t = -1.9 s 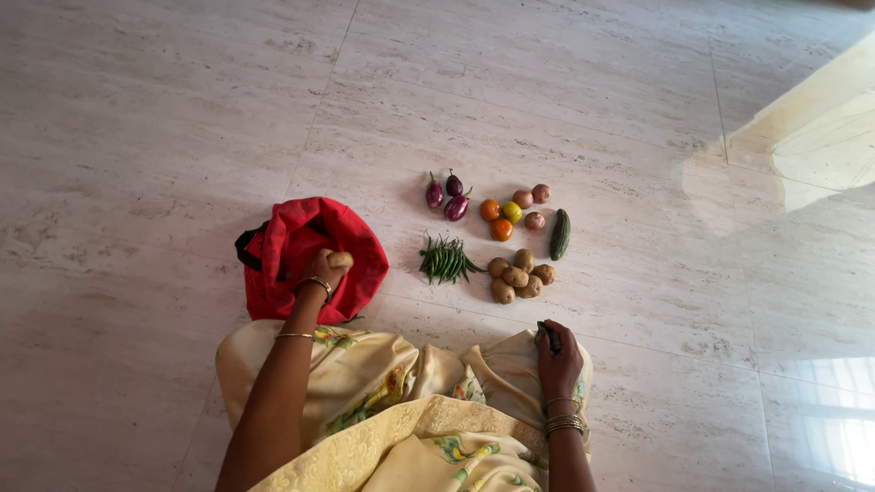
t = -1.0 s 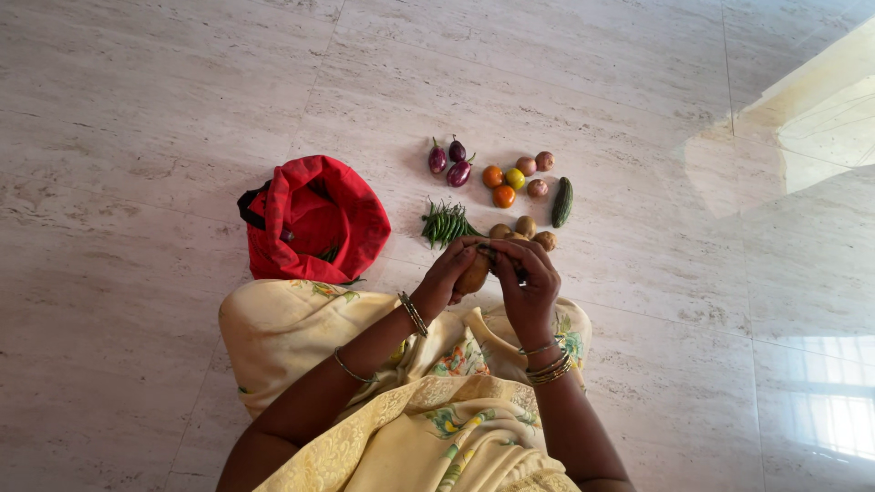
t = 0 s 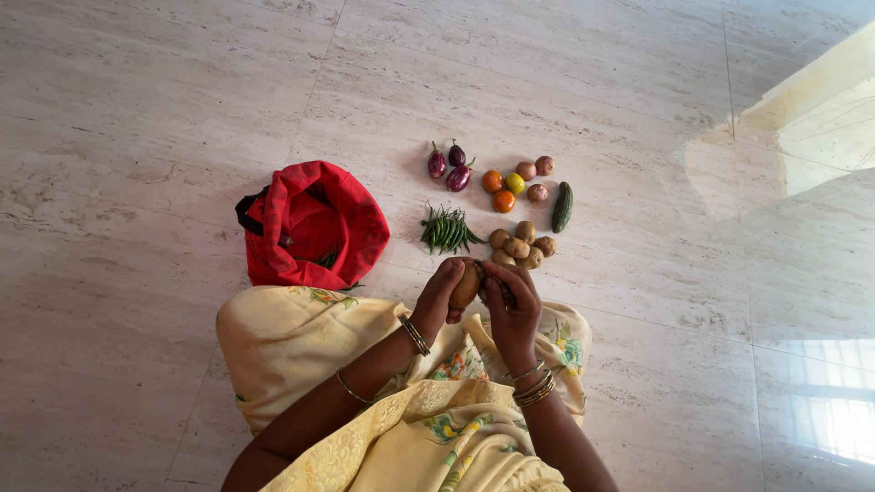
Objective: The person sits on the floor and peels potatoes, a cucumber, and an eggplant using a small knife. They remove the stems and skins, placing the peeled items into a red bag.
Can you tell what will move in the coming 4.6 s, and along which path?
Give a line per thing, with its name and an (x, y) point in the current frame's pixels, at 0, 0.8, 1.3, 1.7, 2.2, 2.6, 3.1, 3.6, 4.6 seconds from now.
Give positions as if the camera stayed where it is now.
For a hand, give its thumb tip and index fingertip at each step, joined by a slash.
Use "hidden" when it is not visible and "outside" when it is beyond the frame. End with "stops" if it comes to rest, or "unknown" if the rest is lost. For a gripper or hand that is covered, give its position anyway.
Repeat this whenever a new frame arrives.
brown potato: (466, 284) (472, 299) (451, 278) (471, 304) (457, 278) (476, 302) (457, 272) (473, 289) (471, 301)
small dark patterned cloth: (491, 284) (489, 285) (460, 300) (491, 287) (465, 298) (494, 289) (466, 294) (499, 279) (497, 290)
left hand: (453, 263)/(471, 267) (467, 281)/(474, 285) (430, 261)/(460, 278) (469, 288)/(474, 290) (442, 262)/(462, 280) (465, 282)/(477, 291) (436, 255)/(460, 275) (463, 268)/(474, 275) (466, 283)/(475, 291)
right hand: (488, 283)/(486, 267) (494, 286)/(490, 273) (461, 321)/(452, 308) (494, 289)/(488, 280) (465, 317)/(459, 306) (500, 290)/(492, 281) (468, 316)/(458, 301) (498, 276)/(489, 266) (497, 286)/(489, 276)

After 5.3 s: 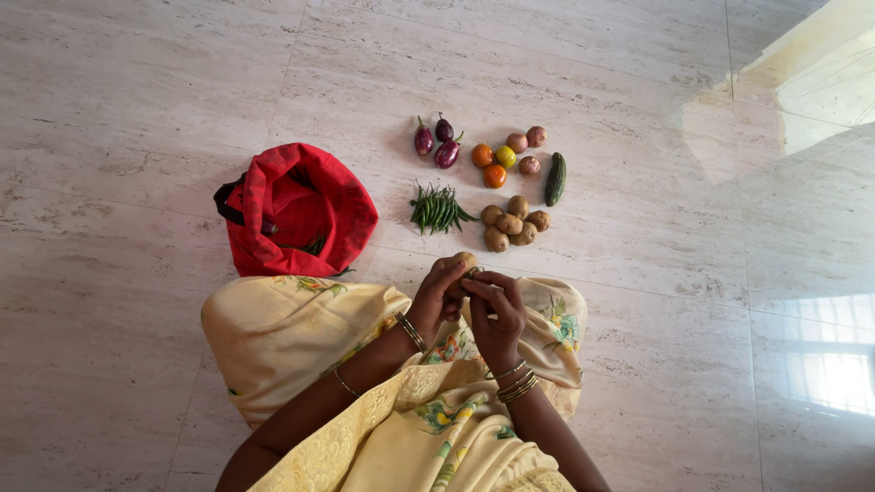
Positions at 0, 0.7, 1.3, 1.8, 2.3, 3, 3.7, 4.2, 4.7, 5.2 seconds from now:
brown potato: (463, 267) (449, 265) (467, 292) (446, 271) (461, 290) (447, 272) (444, 270) (464, 292) (445, 273) (460, 296)
small dark patterned cloth: (473, 275) (460, 285) (485, 275) (457, 286) (483, 290) (465, 286) (459, 289) (487, 289) (458, 286) (465, 294)
left hand: (459, 264)/(462, 268) (436, 247)/(448, 264) (461, 272)/(470, 283) (429, 254)/(446, 269) (449, 272)/(461, 282) (431, 256)/(449, 270) (432, 254)/(442, 250) (459, 275)/(470, 277) (428, 259)/(450, 270) (454, 280)/(462, 281)
right hand: (475, 290)/(470, 281) (458, 306)/(446, 292) (490, 277)/(481, 264) (457, 308)/(445, 296) (485, 287)/(478, 276) (466, 303)/(456, 291) (458, 310)/(446, 297) (488, 287)/(485, 278) (459, 309)/(450, 297) (480, 286)/(473, 276)

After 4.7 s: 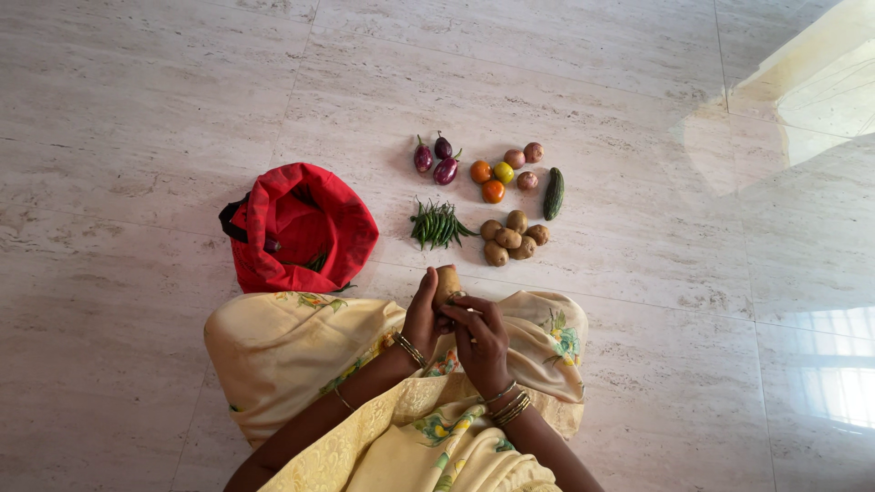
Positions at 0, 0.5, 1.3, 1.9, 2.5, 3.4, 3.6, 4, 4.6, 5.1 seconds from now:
brown potato: (446, 284) (462, 307) (451, 283) (445, 278) (461, 307) (450, 307) (449, 307) (433, 285) (454, 307) (441, 297)
small dark patterned cloth: (458, 297) (464, 304) (474, 316) (481, 305) (488, 294) (473, 300) (474, 299) (476, 302) (480, 307) hidden
left hand: (428, 270)/(451, 281) (454, 291)/(463, 292) (442, 278)/(452, 277) (425, 268)/(443, 276) (448, 287)/(461, 303) (438, 285)/(453, 306) (437, 284)/(449, 298) (412, 274)/(435, 288) (444, 288)/(456, 308) (424, 279)/(445, 302)
right hand: (459, 319)/(450, 308) (480, 296)/(472, 286) (465, 313)/(464, 298) (456, 315)/(450, 305) (483, 295)/(477, 281) (472, 304)/(464, 289) (471, 300)/(464, 285) (447, 327)/(435, 308) (477, 302)/(468, 290) (458, 315)/(447, 299)

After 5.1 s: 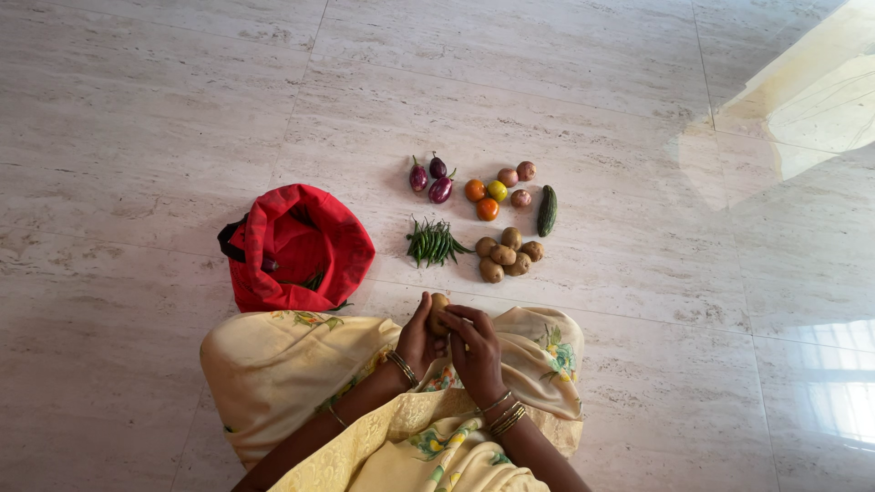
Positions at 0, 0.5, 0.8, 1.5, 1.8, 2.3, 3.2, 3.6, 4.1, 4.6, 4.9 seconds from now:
brown potato: (439, 312) (435, 305) (446, 321) (435, 308) (430, 306) (458, 332) (437, 308) (452, 332) (430, 307) (458, 338) (442, 320)
left hand: (423, 294)/(444, 317) (417, 291)/(441, 311) (437, 300)/(454, 321) (419, 292)/(441, 312) (417, 291)/(431, 309) (451, 314)/(462, 319) (419, 295)/(440, 312) (442, 310)/(452, 328) (416, 293)/(427, 301) (450, 319)/(458, 323) (432, 302)/(441, 314)
right hand: (455, 330)/(444, 313) (452, 336)/(440, 322) (465, 323)/(458, 311) (451, 335)/(440, 322) (447, 339)/(436, 324) (474, 315)/(465, 302) (457, 327)/(448, 314) (471, 320)/(462, 304) (449, 340)/(437, 326) (473, 321)/(465, 307) (461, 328)/(453, 316)

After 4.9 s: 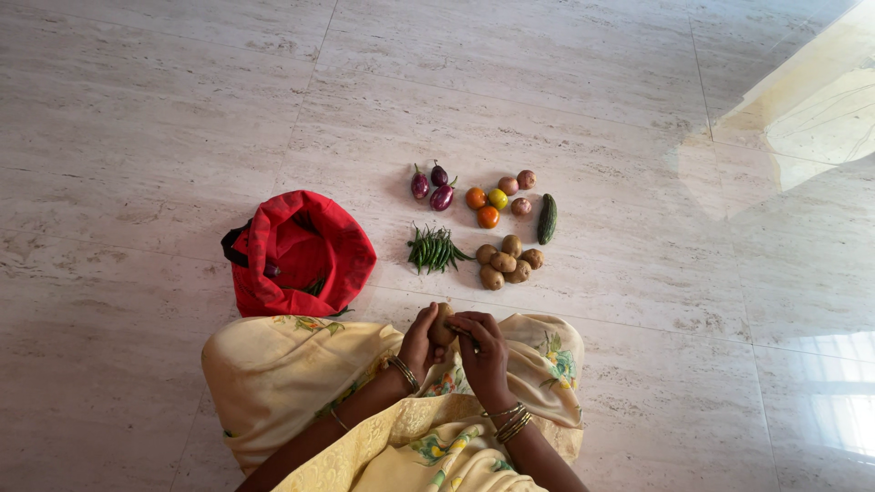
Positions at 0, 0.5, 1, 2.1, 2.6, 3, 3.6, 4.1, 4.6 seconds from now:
brown potato: (442, 324) (439, 315) (452, 340) (438, 328) (443, 327) (452, 323) (520, 266) (531, 252) (536, 256)
small dark patterned cloth: hidden hidden hidden (463, 339) (467, 338) (471, 340) (529, 282) hidden hidden
left hand: (432, 305)/(442, 318) (425, 301)/(440, 316) (447, 318)/(457, 328) (429, 311)/(439, 315) (433, 312)/(441, 316) (445, 307)/(450, 304) (424, 325)/(424, 311) (401, 314)/(402, 304) (381, 307)/(386, 297)
right hand: (461, 331)/(453, 318) (460, 339)/(450, 325) (470, 326)/(459, 310) (449, 345)/(454, 329) (457, 340)/(459, 329) (470, 322)/(461, 313) (506, 276)/(529, 263) (525, 254)/(543, 244) (527, 255)/(551, 248)

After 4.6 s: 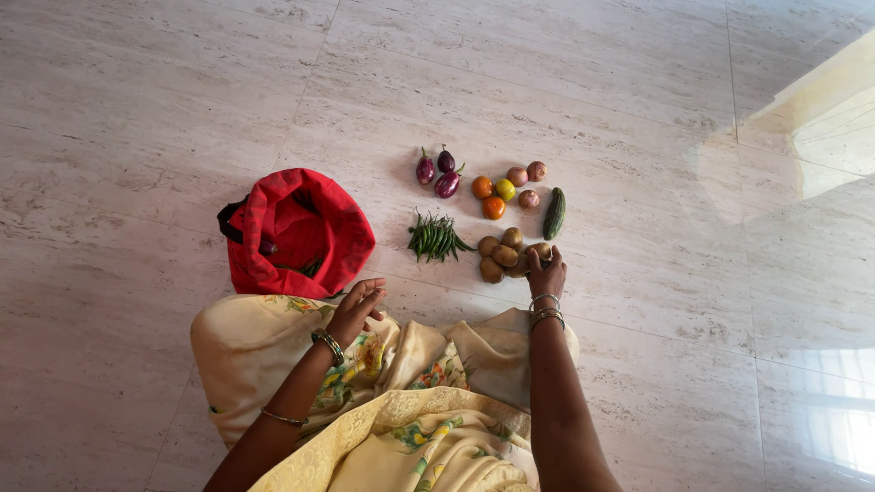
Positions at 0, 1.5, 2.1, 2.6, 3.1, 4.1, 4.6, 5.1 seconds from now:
brown potato: (540, 253) (526, 240) stops
small dark patterned cloth: hidden (531, 290) (470, 319) (469, 320) (466, 306) (486, 288) (473, 305) (435, 292)
red cloth bag: (299, 234) (310, 228) (298, 225) (307, 220) (293, 231) (278, 221) stops
long curved green cucumber: hidden hidden hidden hidden hidden (361, 200) (431, 240) (429, 299)
left hand: (378, 292)/(383, 283) (310, 260)/(282, 228) (259, 260)/(246, 210) (302, 228)/(301, 217) (295, 227)/(283, 219) (349, 200)/(358, 184) (418, 243)/(428, 211) (421, 297)/(430, 286)
right hand: (530, 250)/(555, 246) (548, 267)/(541, 266) (456, 306)/(472, 306) (470, 325)/(470, 306) (469, 311)/(469, 292) (483, 300)/(491, 273) (476, 315)/(478, 291) (443, 293)/(435, 276)

